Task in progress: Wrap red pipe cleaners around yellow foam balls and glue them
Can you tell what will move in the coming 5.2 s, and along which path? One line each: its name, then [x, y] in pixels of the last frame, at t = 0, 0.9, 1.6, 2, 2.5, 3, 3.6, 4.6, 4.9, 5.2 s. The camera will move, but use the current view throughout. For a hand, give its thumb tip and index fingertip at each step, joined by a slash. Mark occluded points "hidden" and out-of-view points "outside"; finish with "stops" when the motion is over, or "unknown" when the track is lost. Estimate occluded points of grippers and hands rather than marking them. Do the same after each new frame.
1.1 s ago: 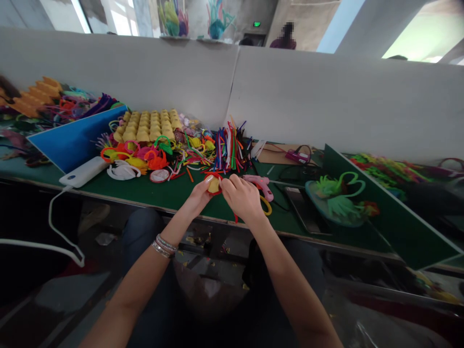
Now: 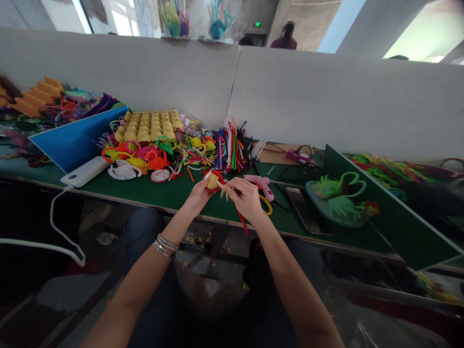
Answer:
left hand: [208, 175]/[214, 175] [206, 174]/[213, 175] [207, 175]/[213, 175] [211, 176]/[214, 175] [205, 174]/[210, 171] [208, 174]/[212, 173] [204, 172]/[213, 173] stops
right hand: [222, 185]/[225, 195] [219, 190]/[224, 205] [225, 182]/[224, 193] [223, 184]/[223, 195] [225, 182]/[227, 178] [225, 179]/[227, 190] [221, 184]/[225, 194] [225, 189]/[222, 196] stops

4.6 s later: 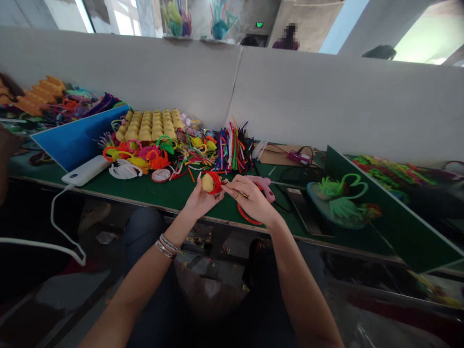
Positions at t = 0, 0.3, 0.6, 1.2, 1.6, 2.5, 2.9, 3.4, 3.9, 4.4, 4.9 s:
yellow foam ball with red pipe cleaner: [210, 183] [212, 184] [211, 185] [211, 185] [212, 188] [212, 190] [213, 189] [215, 189] [215, 191] stops
left hand: [200, 171]/[216, 176] [202, 172]/[217, 178] [202, 172]/[216, 180] [202, 172]/[215, 179] [205, 175]/[212, 179] [202, 174]/[215, 179] [205, 175]/[218, 178] [207, 175]/[216, 180] [208, 177]/[216, 182] [211, 187]/[217, 185] [212, 207]/[218, 186]
right hand: [226, 189]/[223, 197] [226, 192]/[225, 198] [226, 191]/[223, 198] [225, 190]/[225, 199] [225, 190]/[229, 198] [225, 194]/[234, 205] [227, 192]/[225, 197] [228, 192]/[226, 198] [228, 194]/[226, 200] [226, 199]/[226, 205] [230, 195]/[227, 198]

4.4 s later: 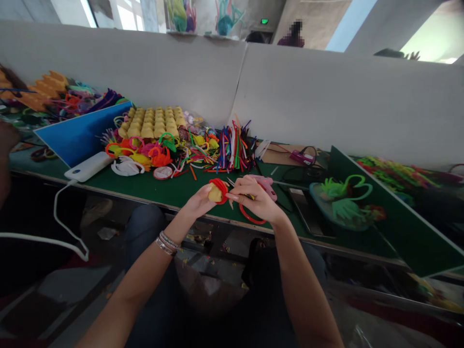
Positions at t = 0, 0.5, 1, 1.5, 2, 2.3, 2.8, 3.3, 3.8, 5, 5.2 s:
yellow foam ball with red pipe cleaner: [217, 191] [217, 193] [224, 200] [222, 193] [222, 193] [227, 197] [220, 189] [217, 193] stops
left hand: [213, 185]/[220, 183] [214, 206]/[220, 184] [221, 213]/[229, 192] [219, 199]/[223, 183] [220, 199]/[223, 184] [225, 204]/[226, 189] [225, 199]/[222, 184] [221, 201]/[220, 189] stops
right hand: [229, 197]/[228, 204] [232, 194]/[230, 197] [233, 196]/[233, 190] [232, 184]/[238, 183] [236, 185]/[234, 193] [239, 183]/[234, 190] [237, 182]/[238, 178] [226, 199]/[224, 188] stops

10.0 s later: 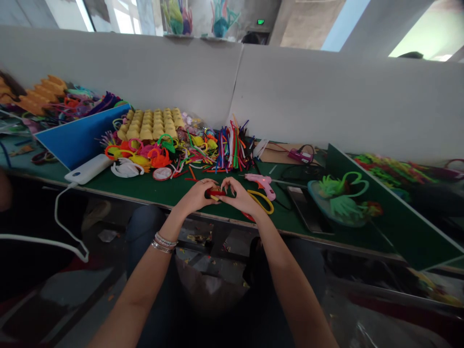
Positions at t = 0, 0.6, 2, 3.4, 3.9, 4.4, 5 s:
yellow foam ball with red pipe cleaner: [215, 194] [215, 194] [215, 194] [206, 172] [191, 176] [192, 170] [205, 174]
left hand: [219, 203]/[218, 193] [219, 203]/[219, 191] [218, 202]/[218, 192] [203, 170]/[207, 168] [182, 165]/[203, 170] [181, 163]/[206, 163] [195, 167]/[214, 172]
right hand: [220, 196]/[222, 188] [225, 199]/[228, 191] [219, 198]/[221, 190] [300, 212]/[313, 205] unknown

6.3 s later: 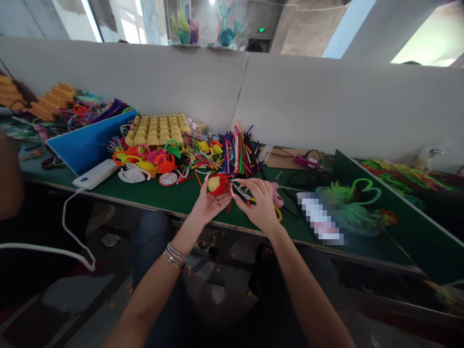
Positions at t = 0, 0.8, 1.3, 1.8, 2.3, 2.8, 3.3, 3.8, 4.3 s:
right hand: [236, 192]/[233, 183] [233, 193]/[233, 185] [236, 194]/[235, 190] [242, 190]/[242, 185] [244, 189]/[243, 174] [253, 184]/[244, 180] [254, 181]/[253, 196] [250, 183]/[240, 188] [250, 185]/[246, 186]

